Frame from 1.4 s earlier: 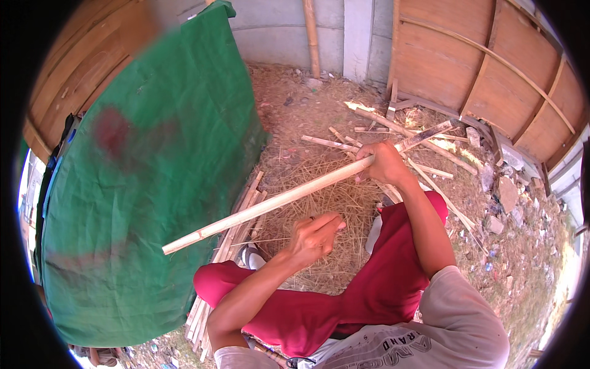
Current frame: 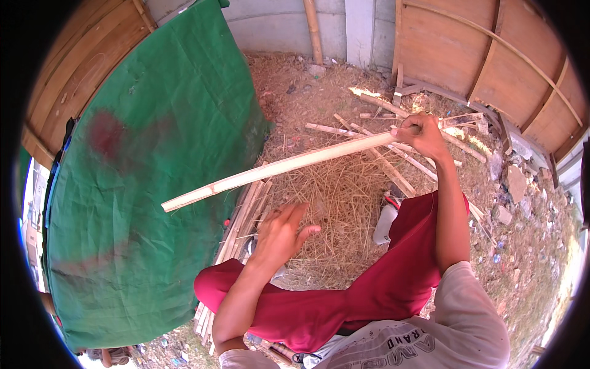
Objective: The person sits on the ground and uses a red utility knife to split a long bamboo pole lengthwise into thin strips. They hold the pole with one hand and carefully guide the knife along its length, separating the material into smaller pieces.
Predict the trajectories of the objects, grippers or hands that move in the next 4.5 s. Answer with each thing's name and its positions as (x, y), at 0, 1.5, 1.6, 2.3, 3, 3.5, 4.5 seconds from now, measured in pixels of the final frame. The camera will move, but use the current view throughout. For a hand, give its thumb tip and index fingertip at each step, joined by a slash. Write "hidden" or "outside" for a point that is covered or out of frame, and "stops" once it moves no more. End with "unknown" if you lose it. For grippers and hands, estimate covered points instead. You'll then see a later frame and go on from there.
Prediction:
long split bamboo strip: (323, 154) (364, 135) (368, 135) (358, 140) (335, 153) (335, 152) (324, 155)
left hand: (313, 229)/(303, 205) (285, 207)/(289, 195) (301, 213)/(298, 196) (361, 220)/(357, 222) (272, 194)/(262, 191) (253, 183)/(262, 186) (336, 163)/(337, 158)

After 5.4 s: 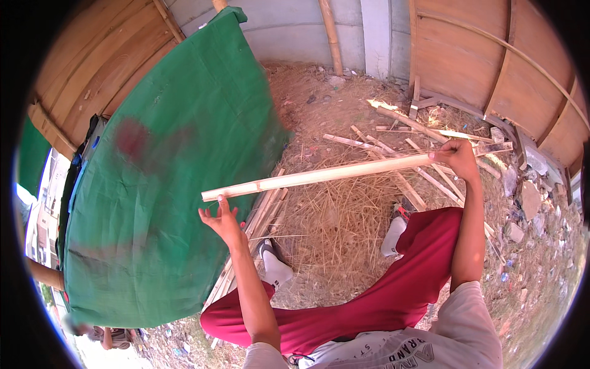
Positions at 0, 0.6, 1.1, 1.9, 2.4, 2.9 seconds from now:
long split bamboo strip: (350, 171) (343, 172) (343, 172) (339, 176) (342, 178) (342, 182)
left hand: (219, 197)/(204, 207) (219, 197)/(224, 195) (220, 197)/(224, 195) (216, 205)/(220, 198) (217, 211)/(222, 208) (218, 213)/(223, 213)

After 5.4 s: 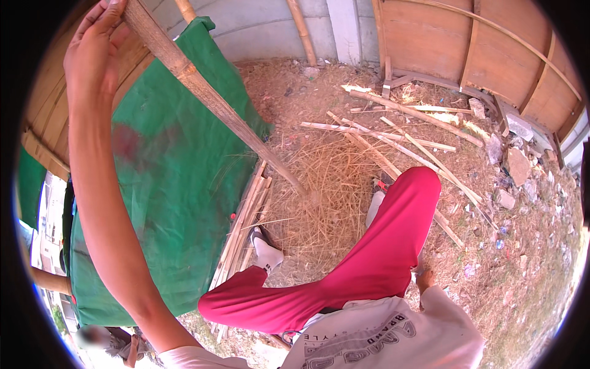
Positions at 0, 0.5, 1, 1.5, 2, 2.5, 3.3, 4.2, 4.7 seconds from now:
long split bamboo strip: (221, 109) (236, 100) (227, 97) (218, 95) (230, 73) (221, 76) stops
machete with long dark blade: hidden (418, 268) (420, 263) (428, 260) (480, 48) outside outside outside outside
left hand: (110, 1)/outside outside unknown
right hand: (413, 273)/(425, 269) (414, 273)/(422, 271) (422, 269)/(422, 273) (433, 268)/(431, 275) (504, 128)/(493, 127) outside outside outside outside

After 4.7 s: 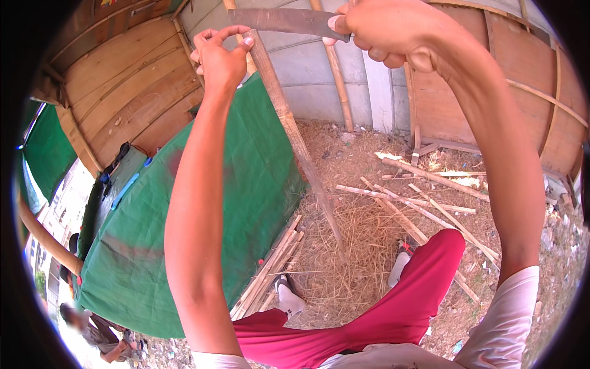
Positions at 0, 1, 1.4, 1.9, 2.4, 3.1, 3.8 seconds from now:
long split bamboo strip: (294, 135) (309, 135) (307, 134) (304, 143) stops
machete with long dark blade: (302, 22) (335, 34) (331, 43) (334, 111) (333, 103) (335, 88) (332, 88)
left hand: (252, 40)/(247, 33) (270, 32)/(263, 24) (270, 31)/(263, 24) (254, 33)/(243, 26) (271, 34)/(260, 27) (277, 41)/(260, 31) (271, 39)/(263, 34)
right hand: (343, 26)/(353, 48) (372, 59)/(377, 75) (370, 66)/(373, 87) (369, 143)/(378, 153) (377, 126)/(390, 135) (375, 94)/(388, 100) (370, 104)/(388, 106)

